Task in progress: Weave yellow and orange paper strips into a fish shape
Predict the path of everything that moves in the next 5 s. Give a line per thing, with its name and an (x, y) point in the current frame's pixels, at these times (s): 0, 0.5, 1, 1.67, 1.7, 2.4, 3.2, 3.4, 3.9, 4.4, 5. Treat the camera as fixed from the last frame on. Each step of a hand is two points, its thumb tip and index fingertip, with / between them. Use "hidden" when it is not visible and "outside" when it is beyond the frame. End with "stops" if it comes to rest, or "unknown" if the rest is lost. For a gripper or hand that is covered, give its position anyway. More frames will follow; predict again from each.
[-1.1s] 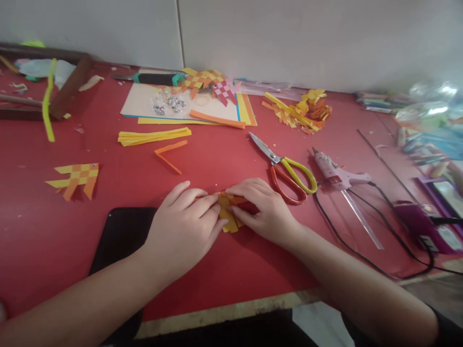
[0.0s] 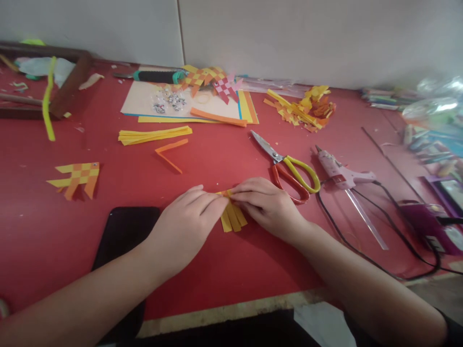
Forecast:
left hand: (212, 210)/(224, 203) (212, 202)/(225, 199) (209, 201)/(223, 198) (212, 201)/(225, 194) (212, 201)/(225, 194) (216, 202)/(226, 204) (218, 203)/(225, 202) (216, 201)/(222, 201) (215, 202)/(228, 203) (220, 204)/(227, 203) (218, 216)/(226, 205)
right hand: (242, 199)/(229, 201) (240, 195)/(228, 194) (239, 192)/(228, 192) (237, 207)/(231, 207) (237, 208)/(232, 208) (241, 191)/(231, 194) (248, 206)/(230, 202) (251, 211)/(233, 211) stops

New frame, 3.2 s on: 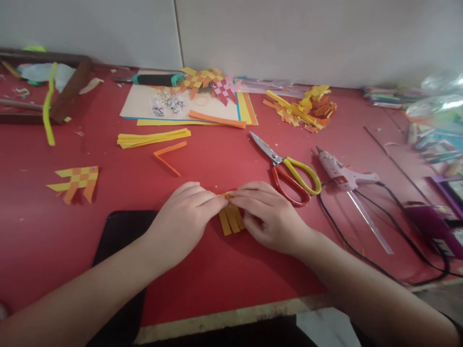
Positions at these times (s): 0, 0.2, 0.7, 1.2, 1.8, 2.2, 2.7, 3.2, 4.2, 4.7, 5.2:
left hand: (216, 206)/(224, 205) (214, 204)/(221, 204) (213, 205)/(227, 206) (219, 207)/(226, 206) (217, 220)/(225, 208) (208, 205)/(215, 202) (212, 202)/(216, 205) (215, 202)/(222, 201) (213, 216)/(219, 214) (211, 226)/(221, 215) (211, 228)/(221, 217)
right hand: (247, 209)/(228, 205) (250, 214)/(231, 214) (250, 215)/(232, 218) (250, 218)/(232, 218) (248, 216)/(233, 217) (246, 222)/(234, 218) (238, 241)/(228, 215) (243, 225)/(230, 213) (241, 212)/(234, 209) (240, 211)/(232, 208) (241, 212)/(232, 206)

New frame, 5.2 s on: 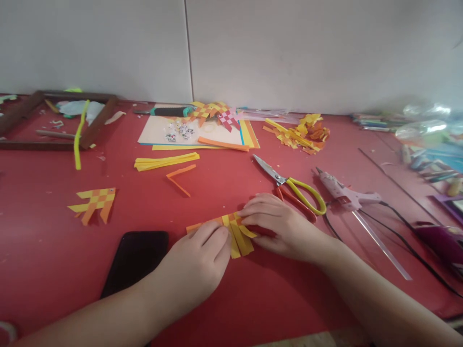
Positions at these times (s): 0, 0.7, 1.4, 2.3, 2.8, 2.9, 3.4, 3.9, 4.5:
right hand: (249, 233)/(240, 227) (262, 226)/(241, 226) stops

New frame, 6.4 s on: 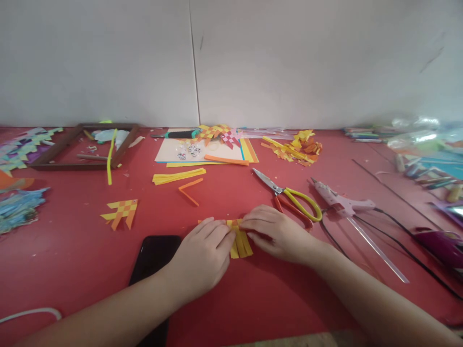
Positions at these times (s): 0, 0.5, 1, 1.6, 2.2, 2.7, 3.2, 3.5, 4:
woven yellow and orange paper strips: (238, 235) (238, 235) (239, 235) (238, 235) (241, 247) (241, 239) (243, 238) (248, 249) (246, 245)
left hand: (228, 247)/(235, 234) (227, 247)/(238, 238) (227, 247)/(237, 238) (226, 247)/(238, 237) (230, 245)/(236, 234) (234, 232)/(233, 228) (239, 235)/(232, 225) (242, 241)/(241, 227) (243, 247)/(237, 232)
right hand: (251, 232)/(238, 229) (246, 229)/(240, 229) (248, 223)/(245, 222) (248, 218)/(249, 219) (243, 227)/(245, 229) (245, 225)/(247, 223) (244, 221)/(250, 227) (249, 229)/(256, 234) (247, 230)/(251, 234)

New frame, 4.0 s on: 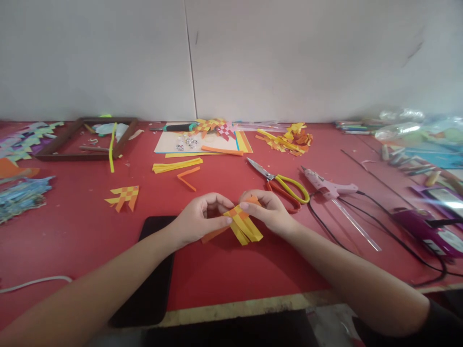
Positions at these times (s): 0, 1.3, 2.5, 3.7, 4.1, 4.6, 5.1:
woven yellow and orange paper strips: (238, 220) (236, 221) (232, 213) (227, 205) (229, 211) stops
left hand: (235, 221)/(230, 210) (234, 220)/(230, 209) (230, 209)/(226, 201) (224, 201)/(218, 191) (229, 212)/(229, 203) (228, 212)/(224, 202) (228, 215)/(224, 202)
right hand: (239, 205)/(243, 212) (237, 205)/(240, 211) (234, 204)/(239, 205) (237, 207)/(234, 210) (230, 212)/(231, 211) (232, 211)/(233, 213) (232, 213)/(235, 216)

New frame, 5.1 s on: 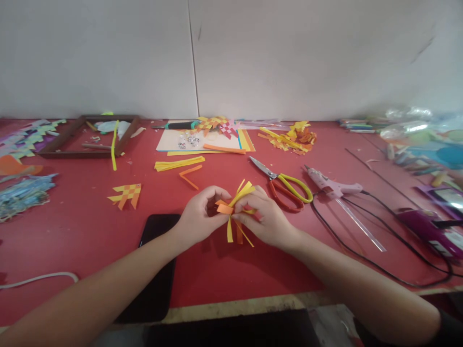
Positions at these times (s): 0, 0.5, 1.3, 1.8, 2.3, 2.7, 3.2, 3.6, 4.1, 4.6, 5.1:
woven yellow and orange paper strips: (232, 210) (233, 211) (237, 210) (236, 210) (237, 207) (238, 224) (312, 138) (304, 116) (289, 117) (289, 117) hidden
left hand: (231, 214)/(227, 201) (234, 213)/(227, 203) (233, 213)/(227, 205) (231, 211)/(225, 204) (230, 209)/(223, 202) (245, 230)/(241, 217) (234, 206)/(228, 206) (232, 207)/(226, 209) (232, 206)/(225, 209) (223, 194)/(217, 202) (223, 194)/(217, 200)
right hand: (235, 212)/(238, 215) (235, 212)/(238, 216) (245, 210)/(245, 217) (246, 209)/(247, 215) (247, 208)/(248, 211) (231, 237)/(214, 224) (284, 134)/(286, 155) (291, 114)/(294, 114) (293, 115)/(295, 117) (235, 139)/(236, 133) (259, 132)/(258, 124)

